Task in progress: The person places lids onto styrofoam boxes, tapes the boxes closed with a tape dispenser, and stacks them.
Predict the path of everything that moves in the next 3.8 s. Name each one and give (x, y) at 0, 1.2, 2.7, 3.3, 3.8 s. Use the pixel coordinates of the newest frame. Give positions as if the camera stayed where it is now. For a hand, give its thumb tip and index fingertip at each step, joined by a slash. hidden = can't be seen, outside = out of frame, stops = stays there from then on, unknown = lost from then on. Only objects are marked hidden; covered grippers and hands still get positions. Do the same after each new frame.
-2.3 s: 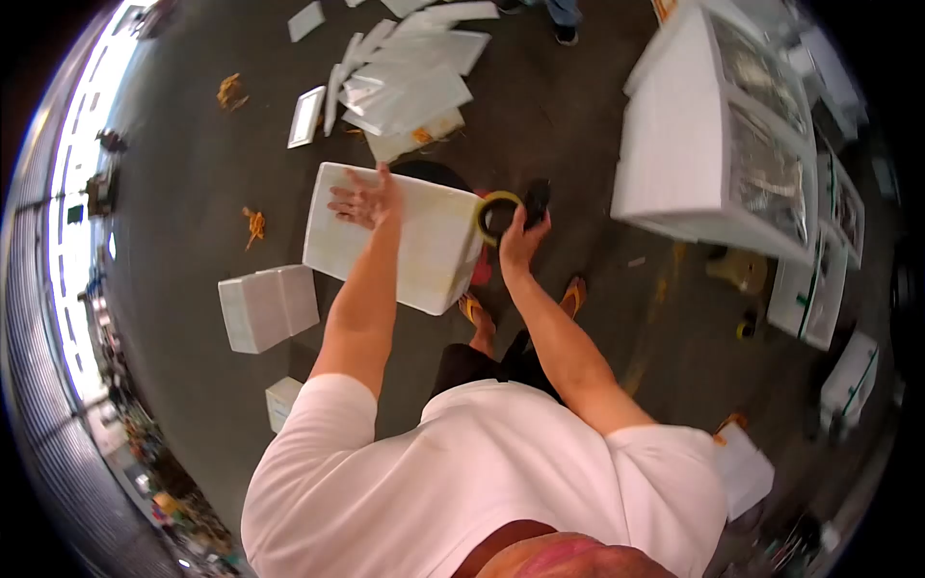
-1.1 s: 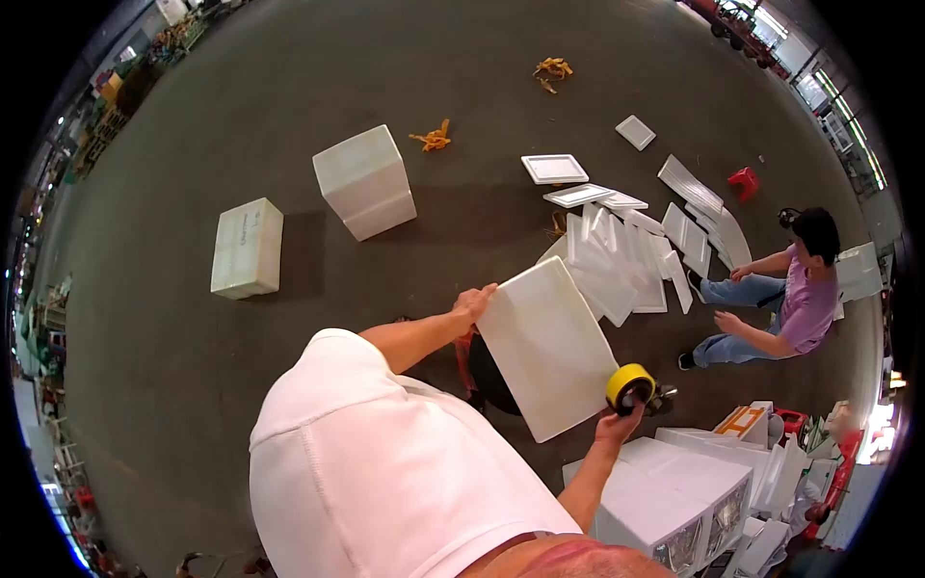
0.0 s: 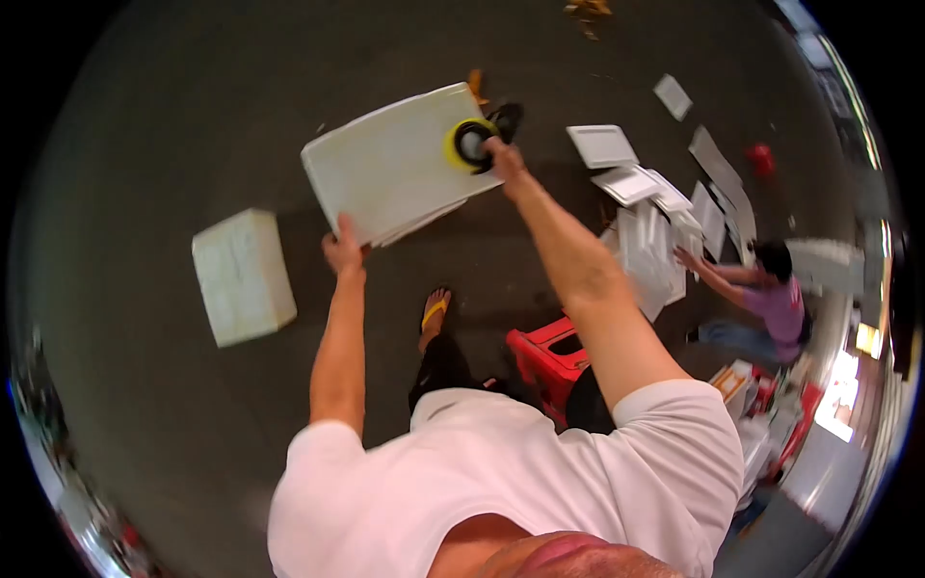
tape dispenser with yellow roll: (480, 140) (446, 530) (675, 535) (683, 520) (669, 448)
taped white styrofoam box: (402, 163) (484, 269) stops
foil-lined white styrofoam box: (679, 507) (679, 507) (679, 518) (678, 502) (638, 425)
left hand: (342, 215)/(344, 229) (594, 429)/(584, 430) (680, 507)/(685, 495) (674, 496)/(679, 483) (614, 425)/(612, 408)
right hand: (483, 141)/(479, 143) (451, 535)/(445, 527) (675, 540)/(676, 534) (686, 525)/(684, 518) (672, 450)/(670, 453)

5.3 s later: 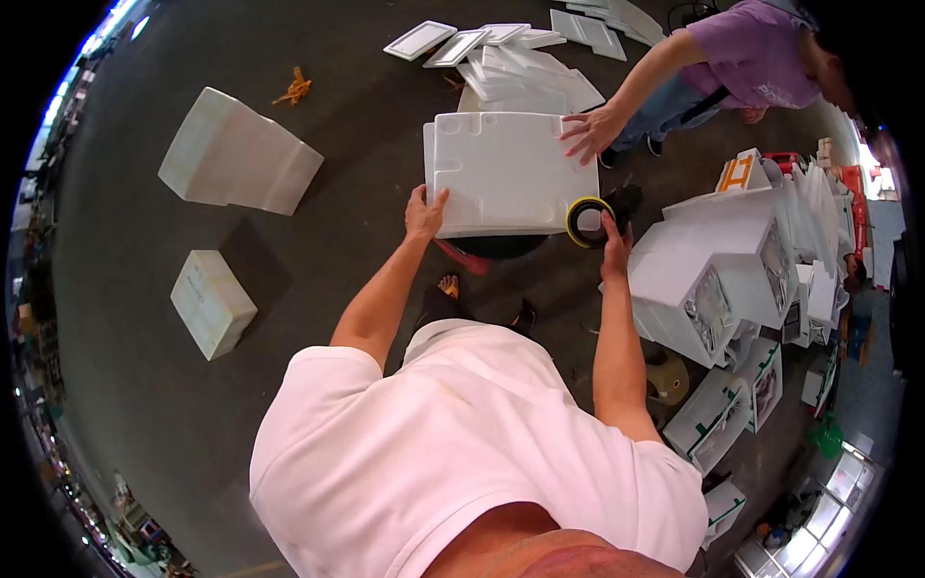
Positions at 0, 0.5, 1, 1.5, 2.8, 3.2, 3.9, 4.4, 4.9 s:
tape dispenser with yellow roll: (597, 218) (569, 202) (573, 212) (571, 206) (604, 263) (602, 257) (603, 273) (603, 222) (596, 256)
foil-lined white styrofoam box: (503, 185) (499, 184) (508, 182) (506, 168) (551, 192) (549, 184) (548, 192) (559, 203) (546, 186)
white styrofoam lid: (513, 173) (498, 175) (508, 174) (506, 160) (552, 183) (549, 178) (541, 177) (555, 190) (545, 176)
left hand: (447, 192)/(425, 187) (445, 199)/(429, 195) (450, 200)/(431, 189) (544, 229)/(548, 169) (554, 231)/(584, 215) (560, 227)/(588, 208) (576, 172)/(573, 148) (577, 221)/(587, 193) (587, 177)/(575, 148)
right hand: (607, 214)/(611, 206) (573, 191)/(579, 191) (577, 203)/(576, 200) (578, 198)/(576, 202) (616, 254)/(613, 241) (609, 247)/(606, 228) (604, 265)/(600, 244) (612, 211)/(611, 197) (603, 248)/(606, 232)

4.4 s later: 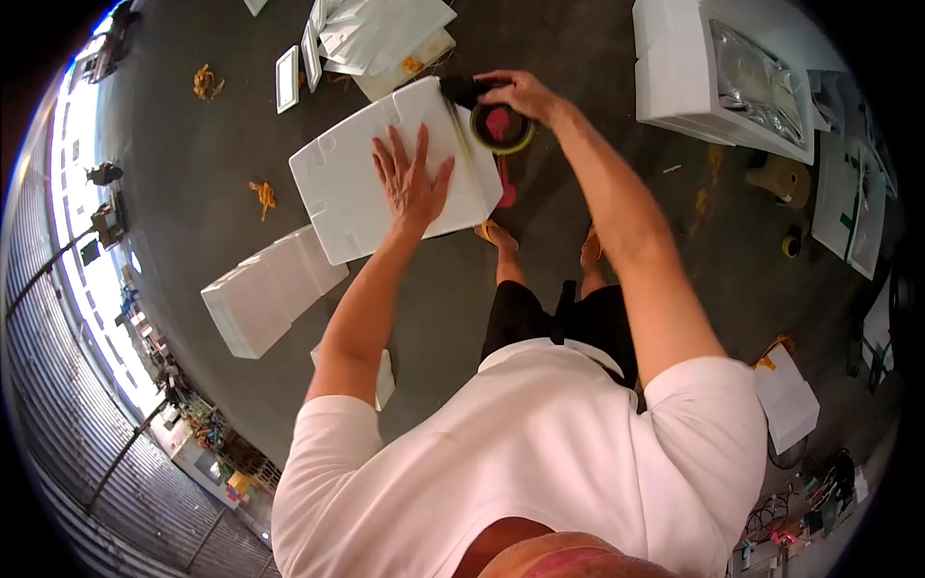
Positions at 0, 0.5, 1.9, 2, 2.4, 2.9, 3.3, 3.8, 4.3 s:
tape dispenser with yellow roll: (493, 117) (512, 173) (493, 231) (501, 279) (462, 165) (526, 116) (534, 206) (539, 174) (505, 154)
foil-lined white styrofoam box: (408, 173) (386, 168) (388, 170) (388, 170) (392, 183) (420, 171) (411, 171) (431, 164) (410, 156)
white styrofoam lid: (387, 171) (374, 162) (367, 167) (362, 165) (358, 181) (382, 164) (373, 174) (389, 157) (371, 149)
left hand: (452, 159)/(425, 125) (412, 106)/(369, 99) (393, 104)/(356, 104) (384, 95)/(350, 98) (363, 95)/(334, 110) (444, 175)/(439, 127) (389, 96)/(344, 90) (462, 149)/(430, 99) (429, 124)/(395, 87)
right hand: (484, 98)/(475, 80) (508, 157)/(501, 130) (481, 220)/(479, 191) (489, 274)/(476, 250) (472, 161)/(499, 146) (517, 100)/(512, 83) (525, 202)/(512, 180) (539, 171)/(532, 149) (500, 145)/(492, 124)

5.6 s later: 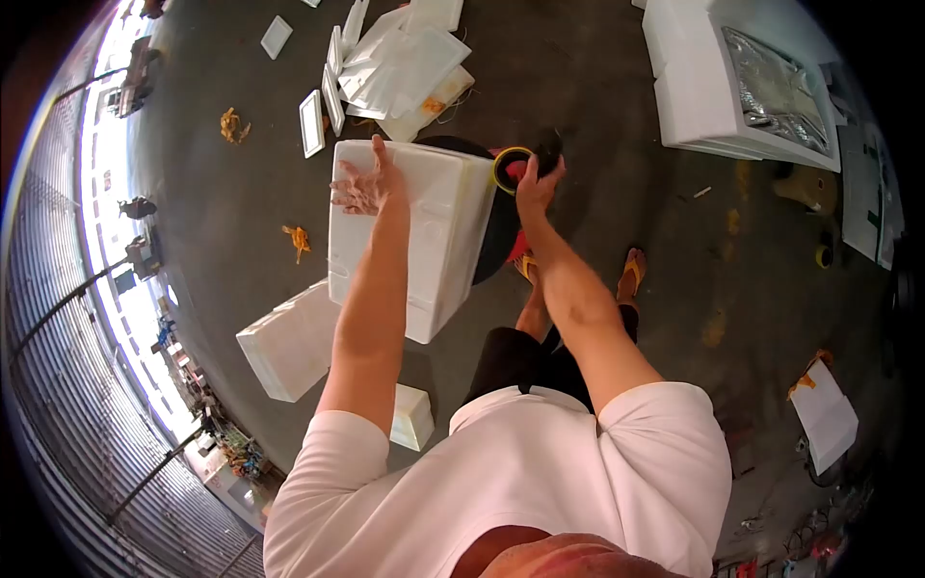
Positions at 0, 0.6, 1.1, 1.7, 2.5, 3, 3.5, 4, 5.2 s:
tape dispenser with yellow roll: (525, 166) (412, 184) (423, 343) (546, 301) (552, 199) (519, 231) (528, 246) (535, 230) (564, 306)
foil-lined white styrofoam box: hidden (380, 261) (341, 261) (360, 231) (428, 245) (386, 226) (391, 259) (426, 256) (411, 235)
white styrofoam lid: hidden (378, 262) (293, 259) (340, 264) (448, 277) (425, 223) (410, 189) (332, 284) (455, 257)
right hand: (534, 156)/(564, 154) (421, 163)/(410, 162) (428, 333)/(421, 318) (572, 283)/(566, 270) (535, 186)/(523, 164) (508, 222)/(500, 198) (514, 242)/(501, 219) (523, 224)/(509, 200) (554, 302)/(543, 278)

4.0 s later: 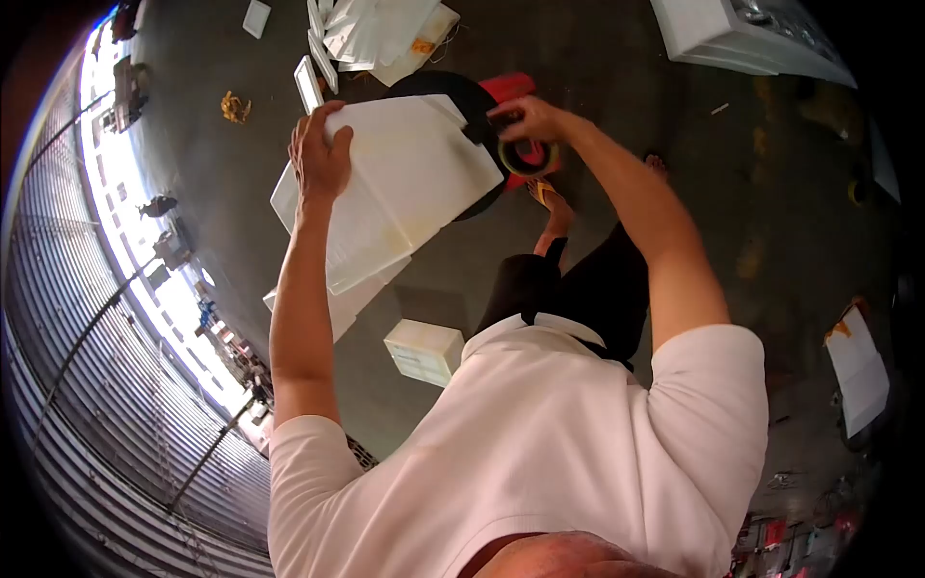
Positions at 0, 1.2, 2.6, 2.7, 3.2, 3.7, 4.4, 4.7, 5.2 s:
tape dispenser with yellow roll: (517, 146) (562, 225) (431, 145) (434, 152) (442, 127) (504, 245) (513, 143) (470, 185) (260, 124)
foil-lined white styrofoam box: (393, 185) (385, 169) (337, 202) (339, 191) (357, 216) (368, 184) (373, 174) (359, 175) (318, 199)
white styrofoam lid: (303, 227) (434, 183) hidden hidden hidden (410, 139) (426, 195) (422, 198) (383, 233)
left hand: (348, 130)/(343, 106) (300, 102)/(272, 102) (347, 138)/(324, 107) (337, 125)/(314, 101) (403, 282)/(405, 238) (344, 87)/(345, 82) (273, 101)/(281, 100) (266, 96)/(265, 100) (259, 218)/(285, 187)
right hand: (502, 140)/(486, 119) (550, 220)/(537, 196) (415, 129)/(405, 102) (415, 133)/(407, 108) (417, 117)/(409, 97) (497, 230)/(488, 193) (511, 133)/(531, 114) (477, 169)/(517, 147) (240, 107)/(245, 115)

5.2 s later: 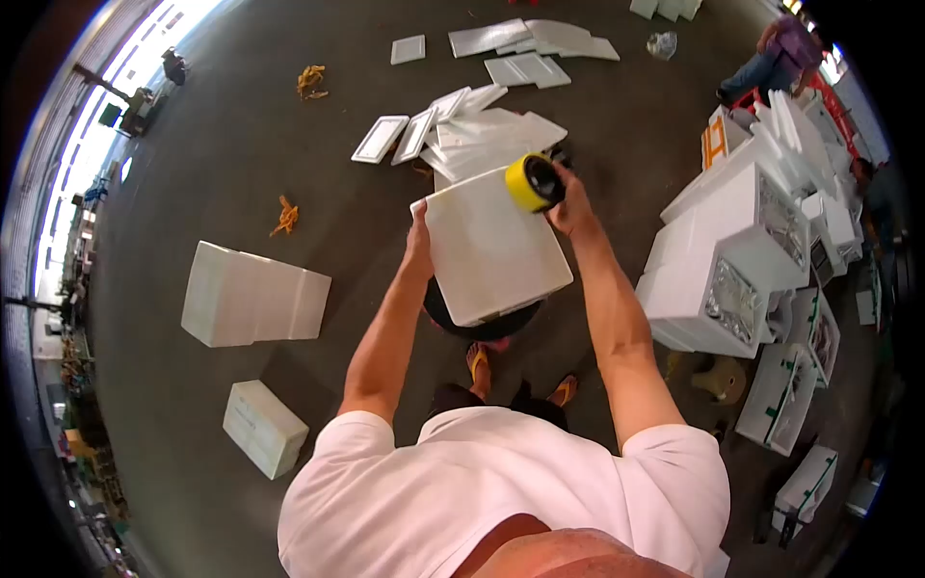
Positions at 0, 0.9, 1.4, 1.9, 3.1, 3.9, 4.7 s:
tape dispenser with yellow roll: (538, 179) (584, 336) (570, 312) (561, 296) (557, 270) (557, 329) (591, 308)
foil-lined white styrofoam box: (491, 246) (526, 263) (534, 264) (530, 278) (525, 260) (485, 270) (515, 263)
white styrofoam lid: (515, 305) (483, 248) hidden hidden hidden (525, 245) hidden
left hand: (423, 201)/(449, 207) (548, 314)/(568, 283) (555, 284)/(565, 270) (553, 259)/(563, 235) (545, 241)/(552, 200) (497, 191)/(460, 177) (552, 276)/(560, 239)
right hand: (550, 162)/(537, 164) (596, 321)/(588, 317) (567, 304)/(560, 289) (561, 289)/(558, 273) (561, 259)/(563, 245) (559, 318)/(559, 310) (585, 305)/(573, 284)

